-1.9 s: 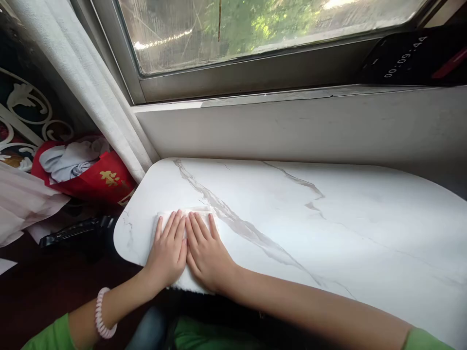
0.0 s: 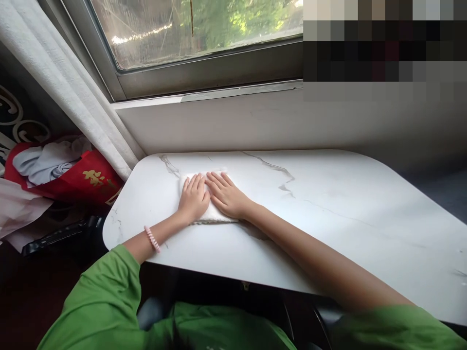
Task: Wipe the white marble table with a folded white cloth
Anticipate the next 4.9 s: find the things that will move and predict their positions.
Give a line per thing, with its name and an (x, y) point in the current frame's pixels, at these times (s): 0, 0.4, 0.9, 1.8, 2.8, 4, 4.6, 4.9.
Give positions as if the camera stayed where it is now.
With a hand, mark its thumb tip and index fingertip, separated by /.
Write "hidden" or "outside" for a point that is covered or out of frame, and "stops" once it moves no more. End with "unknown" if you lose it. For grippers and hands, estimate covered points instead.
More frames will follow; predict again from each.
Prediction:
folded white cloth: (208, 197) (229, 241) (235, 221) (240, 166) (288, 246) (271, 169) (348, 254) (349, 251)
left hand: (205, 190)/(205, 177) (235, 235)/(232, 207) (234, 213)/(235, 193) (237, 160)/(239, 150) (295, 241)/(289, 212) (271, 164)/(272, 152) (366, 256)/(346, 221) (365, 251)/(347, 216)
right hand: (209, 194)/(203, 181) (235, 240)/(222, 212) (237, 212)/(231, 189) (245, 160)/(240, 150) (296, 237)/(290, 208) (277, 165)/(269, 152) (361, 252)/(354, 220) (358, 244)/(348, 213)

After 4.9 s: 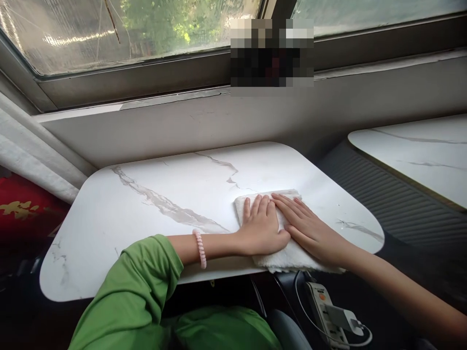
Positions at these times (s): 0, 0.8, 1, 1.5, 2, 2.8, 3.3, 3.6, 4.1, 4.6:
folded white cloth: (278, 229) (239, 160) (239, 163) (286, 198) (324, 219) (281, 161) (280, 158) (305, 185) (323, 224) (274, 187)
left hand: (286, 227)/(273, 200) (238, 149)/(237, 146) (239, 153)/(236, 147) (289, 185)/(280, 173) (331, 207)/(321, 189) (281, 150)/(277, 145) (281, 150)/(275, 144) (310, 174)/(301, 163) (331, 216)/(318, 195) (276, 175)/(273, 166)
right hand: (283, 222)/(272, 198) (241, 153)/(234, 145) (243, 156)/(235, 148) (293, 192)/(277, 176) (333, 212)/(315, 192) (284, 153)/(275, 146) (284, 152)/(275, 145) (312, 180)/(299, 168) (331, 222)/(320, 192) (277, 180)/(270, 167)

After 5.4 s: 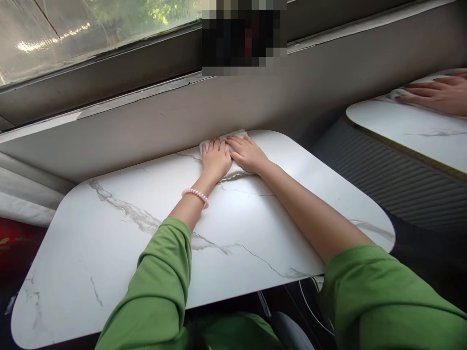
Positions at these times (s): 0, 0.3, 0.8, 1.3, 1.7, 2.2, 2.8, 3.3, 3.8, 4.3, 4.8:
folded white cloth: (227, 156) (235, 177) (269, 252) (239, 245) (197, 183) (188, 167) (196, 227) (197, 266) (169, 207) (157, 178) (159, 201)
left hand: (226, 150)/(223, 143) (237, 170)/(229, 158) (282, 247)/(265, 216) (249, 238)/(237, 211) (197, 177)/(193, 166) (184, 160)/(184, 152) (196, 219)/(193, 199) (200, 257)/(194, 229) (165, 199)/(165, 185) (151, 173)/(152, 165) (155, 198)/(154, 185)
right hand: (231, 152)/(224, 142) (241, 174)/(230, 159) (280, 254)/(268, 223) (248, 242)/(234, 213) (198, 180)/(193, 166) (188, 162)/(184, 152) (199, 223)/(192, 200) (203, 263)/(188, 231) (168, 204)/(164, 186) (154, 176)/(152, 164) (157, 202)/(154, 185)

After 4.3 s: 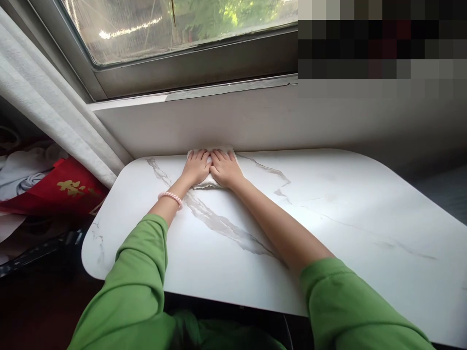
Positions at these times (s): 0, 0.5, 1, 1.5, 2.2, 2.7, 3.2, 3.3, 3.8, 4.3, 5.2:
folded white cloth: (212, 168) (214, 190) (212, 261) (201, 243) (179, 170) (178, 184) (171, 237) (167, 250) (154, 257) (144, 182) (129, 207)
left hand: (209, 161)/(210, 154) (212, 186)/(211, 173) (214, 255)/(212, 227) (200, 235)/(200, 212) (175, 161)/(179, 156) (175, 178)/(179, 168) (168, 227)/(173, 207) (164, 238)/(169, 216) (152, 245)/(158, 221) (142, 176)/(147, 167) (129, 200)/(135, 186)
right hand: (212, 165)/(210, 153) (214, 191)/(212, 174) (215, 262)/(206, 229) (203, 245)/(195, 215) (176, 165)/(178, 154) (176, 180)/(179, 167) (168, 249)/(169, 209) (164, 264)/(164, 219) (155, 275)/(152, 229) (139, 180)/(142, 168) (124, 207)/(130, 190)

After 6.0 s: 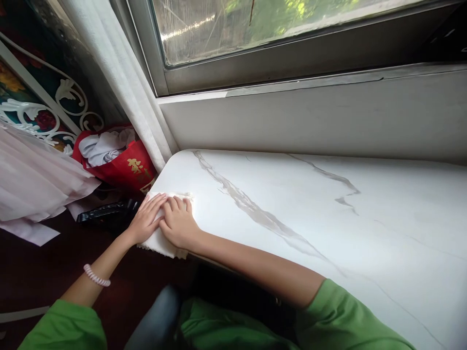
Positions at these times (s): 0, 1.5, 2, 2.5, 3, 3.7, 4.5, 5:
folded white cloth: (166, 224) (187, 182) (191, 226) (201, 180) (210, 161) (221, 194) (245, 229) (243, 165)
left hand: (162, 216)/(169, 198) (188, 175)/(192, 165) (188, 220)/(196, 200) (201, 172)/(205, 163) (209, 153)/(212, 147) (220, 187)/(223, 174) (248, 218)/(250, 199) (244, 155)/(247, 148)
right hand: (161, 219)/(162, 205) (188, 180)/(188, 167) (186, 231)/(185, 206) (199, 177)/(200, 164) (208, 157)/(207, 150) (220, 193)/(219, 177) (247, 225)/(242, 200) (245, 159)/(244, 149)

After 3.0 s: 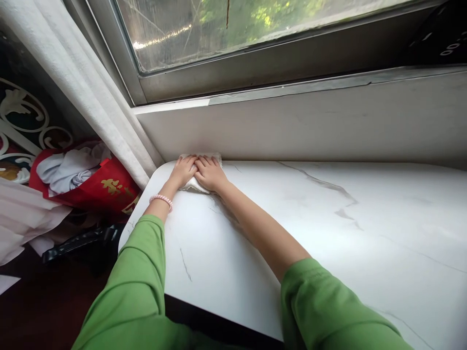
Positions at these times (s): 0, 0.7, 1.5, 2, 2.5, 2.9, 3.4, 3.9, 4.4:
folded white cloth: (198, 174) (213, 215) (245, 262) (234, 178) (237, 181) (261, 225) (326, 323) (287, 217) (282, 176)
left hand: (196, 166)/(199, 159) (211, 207)/(213, 191) (246, 248)/(246, 222) (234, 168)/(236, 158) (236, 172)/(236, 162) (265, 211)/(261, 193) (332, 315)/(317, 264) (290, 207)/(287, 186) (281, 169)/(281, 157)
right hand: (196, 171)/(193, 162) (211, 216)/(209, 195) (246, 258)/(237, 224) (235, 171)/(233, 160) (239, 177)/(235, 164) (267, 220)/(260, 198) (332, 320)/(332, 277) (293, 211)/(285, 189) (285, 172)/(280, 157)

